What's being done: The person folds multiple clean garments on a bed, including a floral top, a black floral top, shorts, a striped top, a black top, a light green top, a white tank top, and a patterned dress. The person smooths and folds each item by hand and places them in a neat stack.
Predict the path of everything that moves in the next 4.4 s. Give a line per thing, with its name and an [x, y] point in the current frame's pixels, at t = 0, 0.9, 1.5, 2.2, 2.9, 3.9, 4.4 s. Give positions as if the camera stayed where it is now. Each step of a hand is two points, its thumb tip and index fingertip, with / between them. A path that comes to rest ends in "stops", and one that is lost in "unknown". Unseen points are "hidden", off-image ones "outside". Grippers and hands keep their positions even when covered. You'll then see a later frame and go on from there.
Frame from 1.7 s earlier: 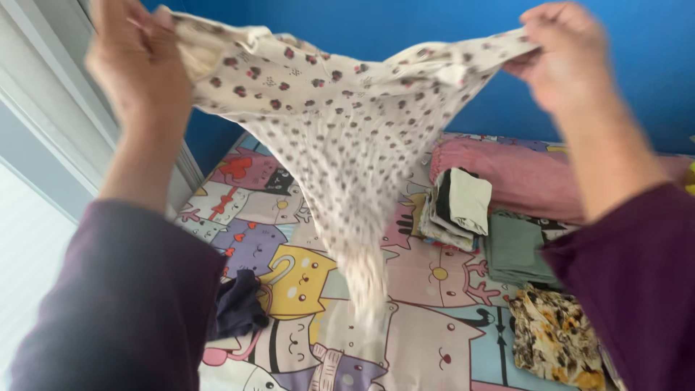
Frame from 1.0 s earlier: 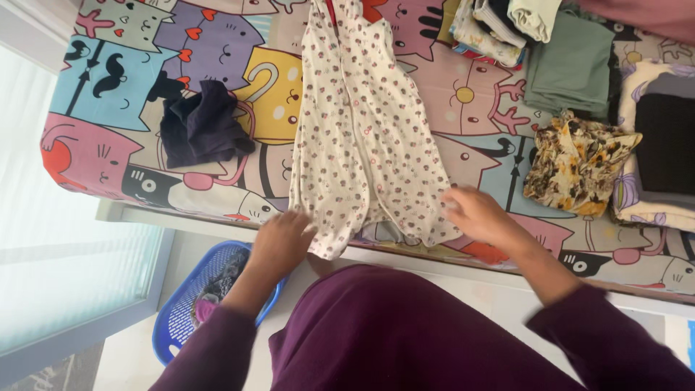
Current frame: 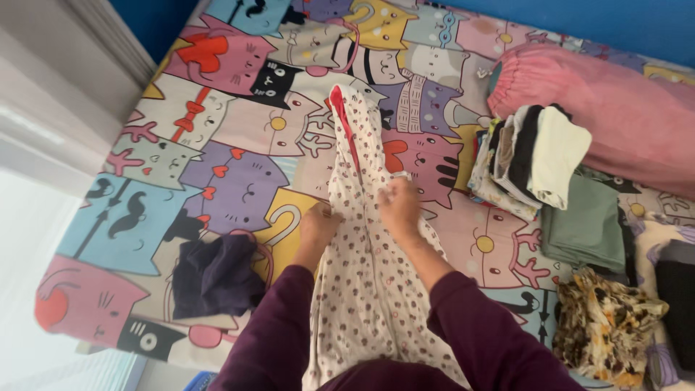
white patterned hooded baby romper: [367, 255] [374, 261] [384, 256] [376, 254] [374, 249] [367, 248] [373, 248]
left hand: [337, 212]/[328, 211] [331, 190]/[339, 189] [340, 216]/[325, 221] [295, 174]/[291, 167] [363, 204]/[357, 199] [376, 201]/[374, 208] [379, 201]/[379, 206]
right hand: [384, 191]/[394, 189] [441, 180]/[432, 172] [410, 193]/[392, 189] [400, 198]/[389, 193] [405, 207]/[398, 200] [391, 219]/[393, 207] [394, 224]/[397, 214]

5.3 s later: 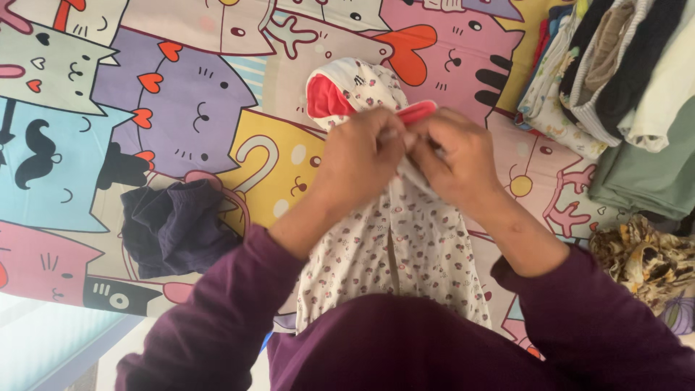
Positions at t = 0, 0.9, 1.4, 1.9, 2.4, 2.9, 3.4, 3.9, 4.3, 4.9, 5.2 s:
white patterned hooded baby romper: [393, 212] [395, 187] [392, 188] [391, 191] [390, 200] [404, 204] [397, 202] [399, 202] [400, 197] [398, 192] [403, 189]
left hand: [402, 130]/[397, 124] [384, 193]/[379, 190] [384, 198]/[381, 190] [383, 195]/[377, 192] [378, 198]/[372, 191] [380, 224]/[376, 218] [385, 229]/[375, 227] [385, 227]/[377, 225] [385, 223]/[378, 224] [385, 222]/[381, 219] [383, 214]/[379, 214]
right hand: [413, 133]/[412, 127] [400, 199]/[402, 193] [399, 201]/[399, 193] [391, 198]/[390, 199] [392, 209]/[395, 204] [398, 233]/[406, 228] [401, 231]/[399, 227] [400, 232]/[398, 223] [397, 229]/[394, 222] [396, 228]/[400, 227] [390, 223]/[398, 218]

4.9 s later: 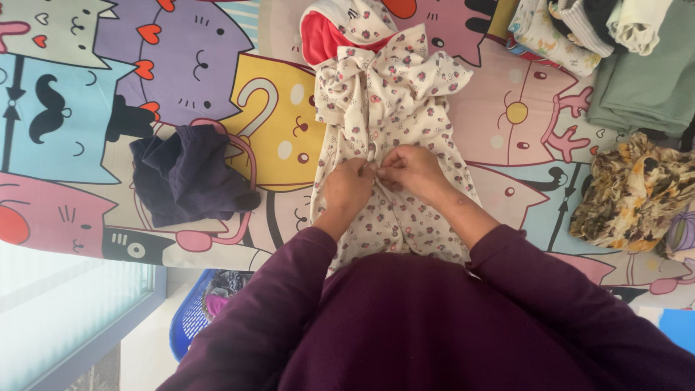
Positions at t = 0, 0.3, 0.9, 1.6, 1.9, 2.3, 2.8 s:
white patterned hooded baby romper: [382, 136] [387, 134] [389, 143] [389, 157] stops
left hand: [372, 165]/[368, 166] [369, 159]/[367, 163] [368, 168]/[363, 170] [380, 202]/[376, 202] [379, 203]/[374, 205] [381, 207]/[375, 207] [382, 202]/[377, 197]
right hand: [382, 170]/[386, 170] [377, 169]/[385, 164] [380, 184]/[391, 172] [395, 213]/[396, 208] [398, 207]/[401, 203] [395, 207]/[394, 202] [389, 204]/[392, 200]

